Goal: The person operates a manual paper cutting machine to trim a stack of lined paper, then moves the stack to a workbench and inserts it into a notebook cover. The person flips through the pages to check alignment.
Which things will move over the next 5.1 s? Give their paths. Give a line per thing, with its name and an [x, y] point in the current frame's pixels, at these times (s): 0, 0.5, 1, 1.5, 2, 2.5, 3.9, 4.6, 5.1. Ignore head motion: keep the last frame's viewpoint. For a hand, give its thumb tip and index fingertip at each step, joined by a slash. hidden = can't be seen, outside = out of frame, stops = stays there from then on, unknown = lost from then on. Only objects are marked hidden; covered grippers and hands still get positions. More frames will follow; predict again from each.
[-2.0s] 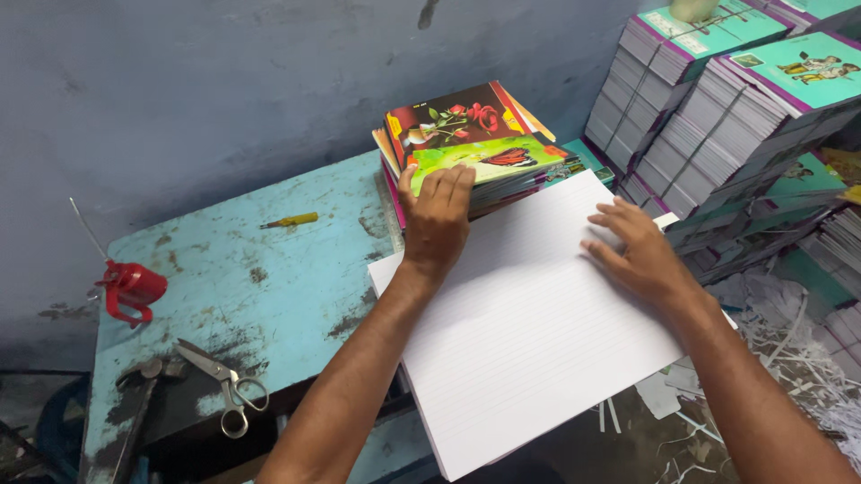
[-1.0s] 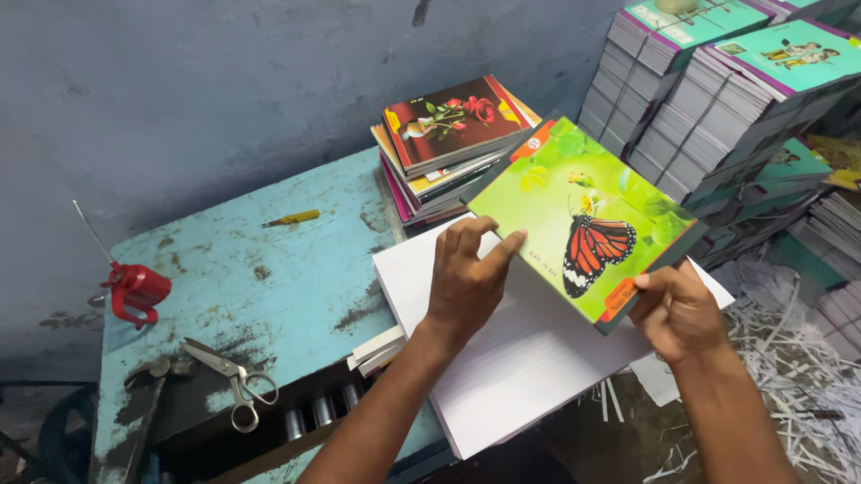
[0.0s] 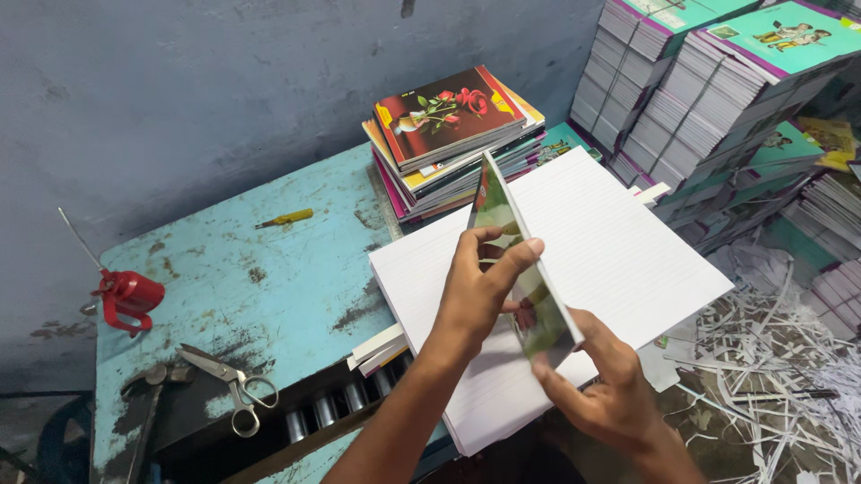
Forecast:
green butterfly-cover lined notebook: [525, 262] [557, 263] [565, 266] [566, 267] [571, 267] [519, 286] [513, 299] stops
left hand: [531, 247]/[501, 234] [508, 257]/[524, 268] [493, 278]/[515, 284] [497, 279]/[518, 288] [507, 271]/[522, 287] [409, 313]/[428, 309] [404, 329]/[418, 321] stops
right hand: [538, 367]/[543, 325] [666, 319]/[595, 290] [668, 303]/[598, 271] [669, 297]/[600, 267] [678, 294]/[606, 261] [684, 291]/[613, 258] [570, 263]/[586, 230] [543, 255]/[552, 233] [570, 217]/[575, 216]

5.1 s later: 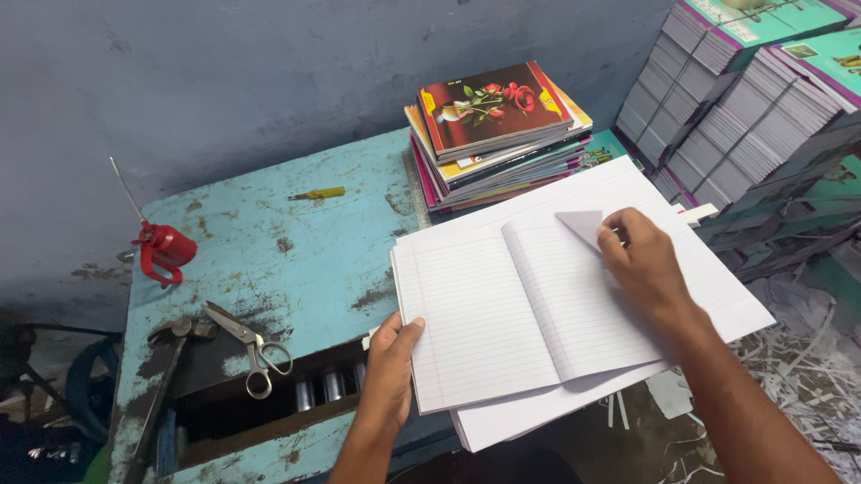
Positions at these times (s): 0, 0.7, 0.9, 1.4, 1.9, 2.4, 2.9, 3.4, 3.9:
green butterfly-cover lined notebook: [535, 304] [534, 302] [535, 303] [546, 302] [545, 303] [546, 305] [550, 306] [552, 306] [558, 303]
left hand: [419, 320]/[432, 313] [413, 319]/[431, 311] [417, 316]/[435, 309] [430, 303]/[454, 298] [439, 304]/[464, 297] [436, 309]/[458, 304] [434, 312]/[454, 305] [434, 312]/[457, 306] [450, 303]/[473, 297]
right hand: [602, 230]/[607, 230] [619, 212]/[623, 214] [616, 217]/[631, 198] [472, 398]/[491, 303] [532, 321]/[528, 314] [602, 316]/[662, 268] [640, 313]/[670, 281] [656, 309]/[670, 281] [668, 309]/[676, 279]

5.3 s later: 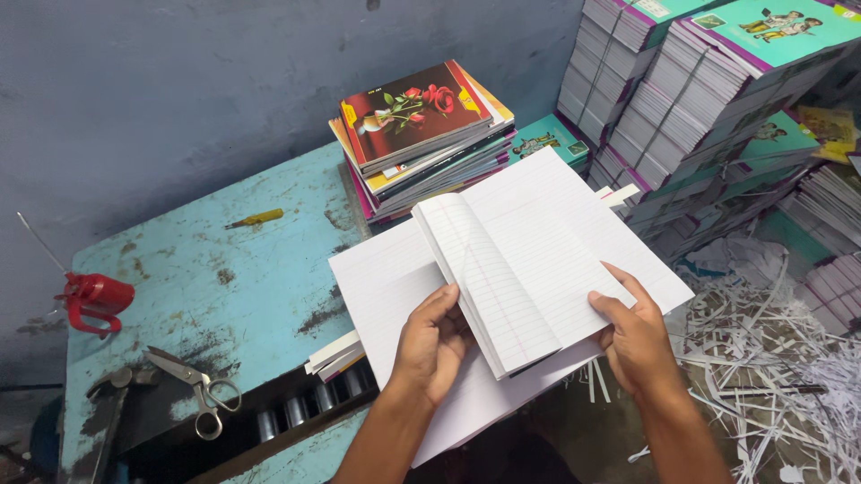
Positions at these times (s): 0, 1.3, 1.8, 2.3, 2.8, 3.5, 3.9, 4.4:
green butterfly-cover lined notebook: [511, 276] [525, 276] [527, 278] [500, 286] [484, 303] [478, 308] [469, 307] [468, 308]
left hand: [449, 284]/[475, 283] [476, 290]/[490, 301] [486, 289]/[497, 299] [425, 313]/[434, 321] [358, 342]/[373, 339] [375, 353]/[375, 330] stops
right hand: [595, 294]/[593, 264] [648, 274]/[599, 264] [629, 302]/[600, 262] [590, 298]/[601, 262] [598, 299]/[607, 260] [510, 327]/[535, 278] [404, 424]/[417, 341] [458, 347]/[457, 329]

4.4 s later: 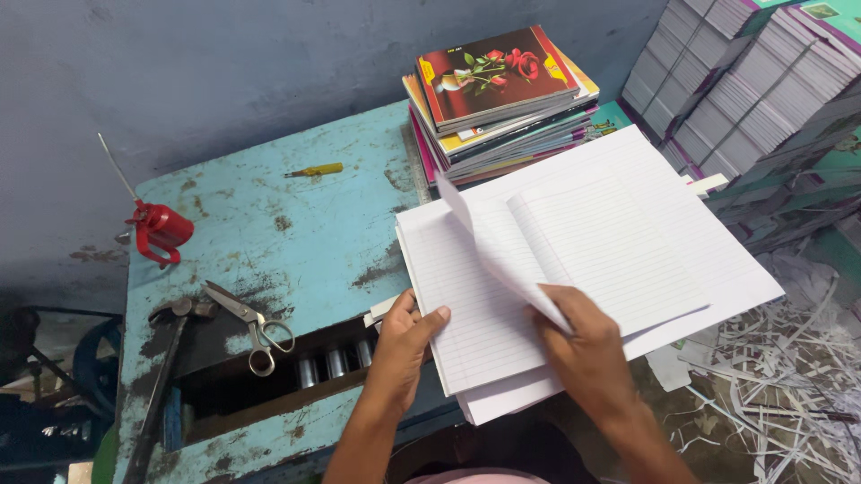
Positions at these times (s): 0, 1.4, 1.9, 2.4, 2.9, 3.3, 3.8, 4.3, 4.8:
green butterfly-cover lined notebook: [546, 276] [548, 273] [549, 272] [553, 270] [556, 267] [559, 258] [555, 256] [555, 248] [549, 225]
left hand: [448, 312]/[443, 291] [444, 311]/[441, 291] [443, 310]/[441, 291] [442, 301]/[444, 288] [392, 263]/[474, 266] [428, 255]/[470, 239] [461, 260]/[504, 242] [459, 275]/[497, 252] [532, 263]/[499, 239]
right hand: [532, 313]/[531, 295] [645, 274]/[656, 257] [668, 277]/[670, 275] [664, 288]/[698, 267] [665, 287]/[690, 262] [644, 266]/[696, 241] [648, 266]/[693, 243] [673, 226]/[669, 208] [681, 200]/[660, 177]

